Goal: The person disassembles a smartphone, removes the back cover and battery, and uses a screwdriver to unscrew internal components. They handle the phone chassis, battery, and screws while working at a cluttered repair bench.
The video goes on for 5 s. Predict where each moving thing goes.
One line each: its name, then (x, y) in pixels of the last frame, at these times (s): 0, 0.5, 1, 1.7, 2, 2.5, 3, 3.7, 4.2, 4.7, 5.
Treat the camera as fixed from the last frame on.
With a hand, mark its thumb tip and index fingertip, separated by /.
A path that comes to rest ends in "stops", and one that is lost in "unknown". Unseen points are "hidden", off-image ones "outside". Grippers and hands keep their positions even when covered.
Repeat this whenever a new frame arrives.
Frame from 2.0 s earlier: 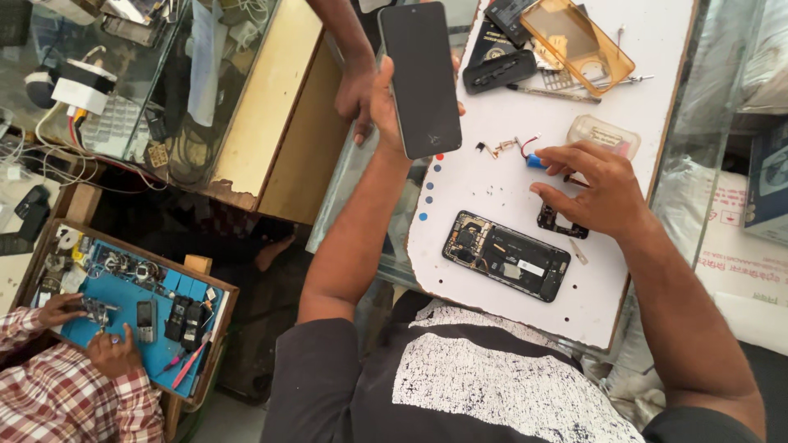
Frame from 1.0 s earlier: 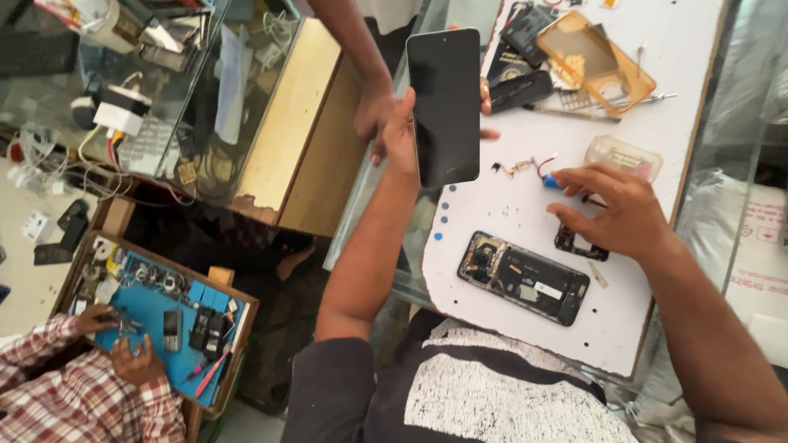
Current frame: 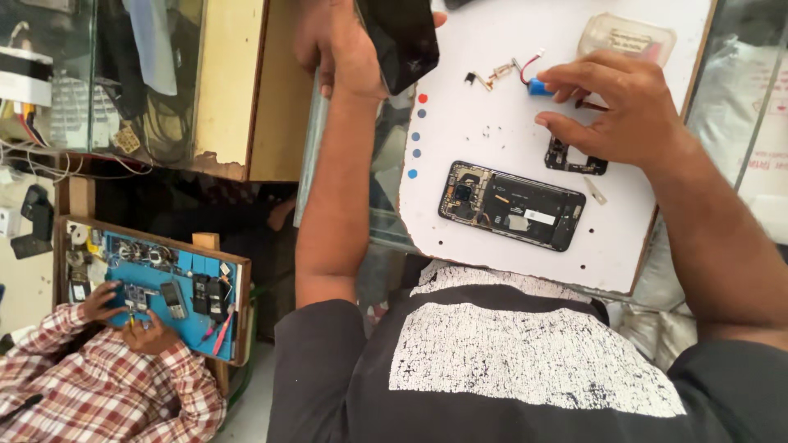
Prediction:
mint green smartphone with loose display: (400, 37) (395, 25) (392, 14) (512, 41) (535, 74) (533, 82) (509, 77) (536, 72) (531, 72) (543, 75) (525, 79)
left hand: outside outside/(401, 0) (350, 4)/outside (524, 103)/(518, 0) (539, 137)/(550, 29) (530, 137)/(532, 21) (511, 139)/(508, 6) (485, 133)/outside (483, 116)/outside (515, 132)/outside (488, 117)/outside
right hand: (541, 116)/(543, 76) (544, 118)/(546, 79) (544, 120)/(547, 81) (552, 122)/(593, 24) (549, 128)/(596, 11) (547, 132)/(584, 24) (552, 133)/(591, 25) (564, 143)/(632, 27) (555, 140)/(628, 31) (532, 144)/(591, 46) (522, 144)/(585, 53)

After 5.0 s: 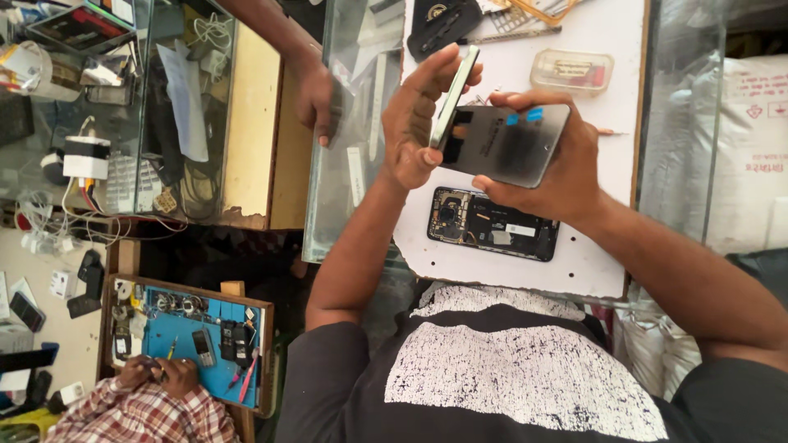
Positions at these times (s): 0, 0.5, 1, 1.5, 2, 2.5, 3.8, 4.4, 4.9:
mint green smartphone with loose display: (468, 127) (455, 130) (446, 130) (443, 134) (427, 125) (414, 122) (414, 109) (434, 101) (438, 94)
left hand: (436, 160)/(445, 48) (421, 160)/(432, 51) (410, 160)/(422, 49) (406, 159)/(421, 48) (391, 155)/(408, 45) (366, 149)/(385, 43) (336, 99)/(367, 29) (475, 134)/(435, 39) (472, 120)/(462, 49)
right hand: (477, 179)/(513, 102) (476, 186)/(512, 109) (478, 189)/(514, 112) (480, 190)/(519, 119) (483, 189)/(522, 118) (487, 193)/(530, 119) (512, 190)/(581, 112) (511, 193)/(590, 124) (516, 181)/(590, 103)

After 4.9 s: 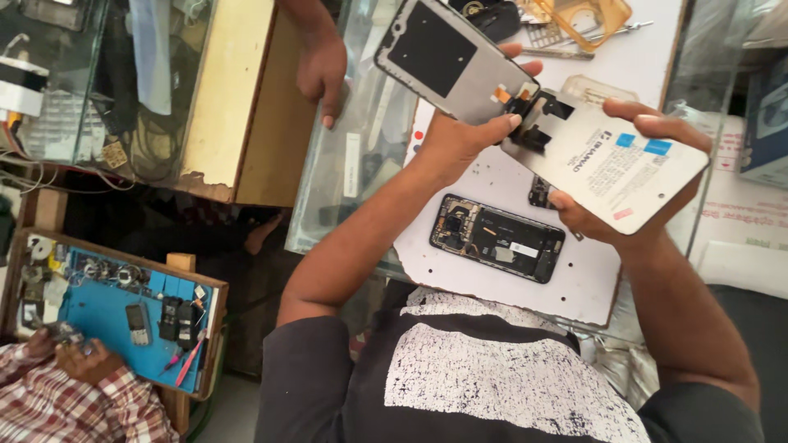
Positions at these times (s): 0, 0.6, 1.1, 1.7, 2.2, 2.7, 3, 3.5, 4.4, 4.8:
mint green smartphone with loose display: (486, 89) (479, 80) (481, 75) (476, 79) (471, 80) (469, 74) (472, 74) (493, 86) (432, 49) (424, 43)
left hand: (511, 122)/(514, 47) (496, 95)/(491, 31) (502, 98)/(471, 31) (495, 102)/(460, 5) (498, 94)/(465, 16) (481, 74)/(463, 14) (481, 78)/(467, 10) (533, 120)/(502, 38) (406, 54)/(473, 34) (377, 48)/(464, 28)
right hand: (554, 193)/(653, 127) (588, 156)/(671, 96) (620, 123)/(675, 52) (641, 101)/(649, 74) (646, 99)/(671, 61) (649, 114)/(682, 59) (622, 131)/(687, 50) (602, 154)/(679, 63) (492, 202)/(504, 130) (609, 194)/(545, 100)

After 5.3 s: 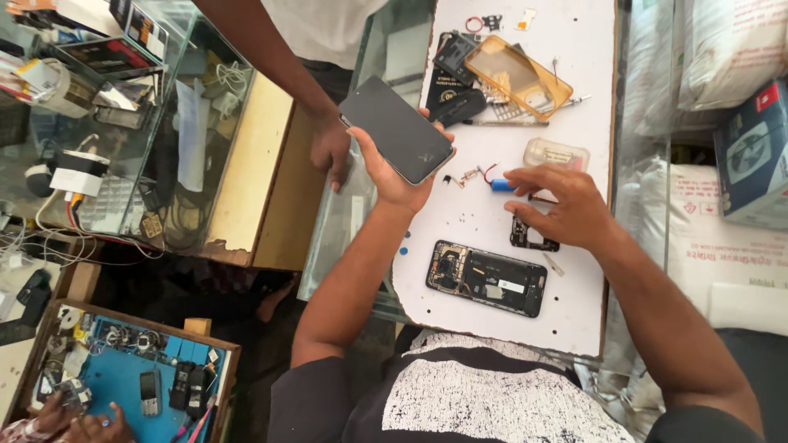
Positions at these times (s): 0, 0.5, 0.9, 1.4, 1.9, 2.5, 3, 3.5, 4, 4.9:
mint green smartphone with loose display: (396, 129) (373, 128) (396, 129) (438, 141) (420, 127) (389, 128) (404, 132) (413, 132) (439, 144) (477, 165)
left hand: (348, 130)/(422, 113) (374, 125)/(398, 109) (441, 149)/(408, 113) (466, 170)/(422, 117) (463, 161)/(422, 114) (363, 116)/(405, 96) (380, 116)/(428, 105) (398, 125)/(444, 110) (394, 135)/(470, 117) (485, 227)/(476, 133)
right hand: (510, 207)/(509, 175) (509, 212)/(507, 182) (510, 214)/(511, 183) (520, 206)/(525, 175) (529, 214)/(528, 171) (576, 208)/(502, 163) (542, 238)/(490, 192) (487, 252)/(484, 186) (493, 257)/(503, 177) (557, 224)/(591, 149)

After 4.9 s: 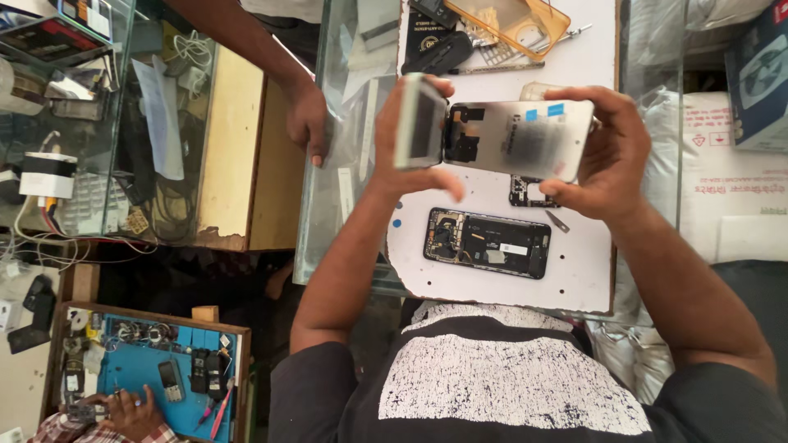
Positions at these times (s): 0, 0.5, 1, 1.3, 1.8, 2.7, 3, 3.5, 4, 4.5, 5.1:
mint green smartphone with loose display: (446, 129) (371, 142) (350, 138) (350, 140) (349, 139) (346, 129) (352, 120) (357, 115) (374, 92) (523, 121) (512, 127)
left hand: (462, 199)/(441, 90) (345, 227)/(353, 91) (272, 194)/(317, 93) (269, 197)/(317, 98) (270, 196)/(317, 97) (275, 191)/(314, 78) (290, 188)/(329, 62) (262, 156)/(328, 49) (269, 123)/(331, 35) (394, 151)/(478, 84) (359, 125)/(456, 99)
right hand: (541, 186)/(575, 93) (540, 191)/(567, 100) (515, 183)/(541, 102) (510, 184)/(533, 105) (507, 182)/(537, 103) (514, 180)/(543, 102) (526, 182)/(556, 101) (501, 221)/(533, 142) (549, 131)/(583, 67) (712, 41)/(701, 79) (711, 47)/(738, 30)

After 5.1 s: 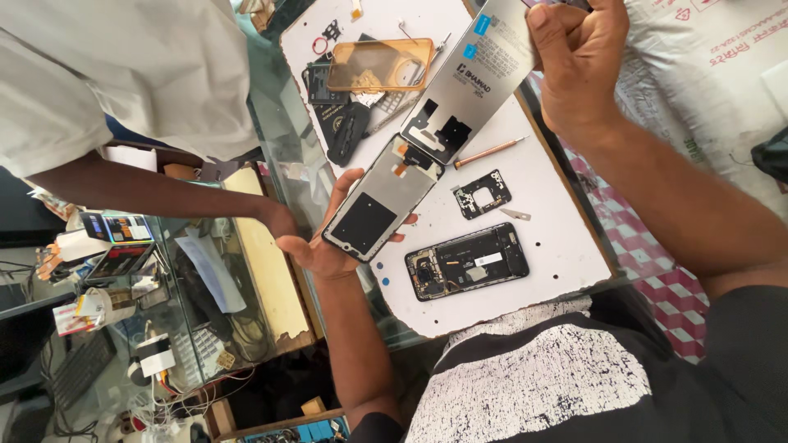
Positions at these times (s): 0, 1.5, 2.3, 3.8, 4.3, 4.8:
mint green smartphone with loose display: (401, 176) (392, 181) (386, 181) (379, 171) stops
left hand: (277, 245)/(359, 169) (298, 241)/(350, 174) (291, 239)/(346, 175) (319, 222)/(340, 162) (317, 220)/(337, 162) (317, 216)/(335, 160)
right hand: (536, 14)/outside (521, 34)/(523, 32) (521, 38)/(517, 27) (500, 51)/(517, 20) stops

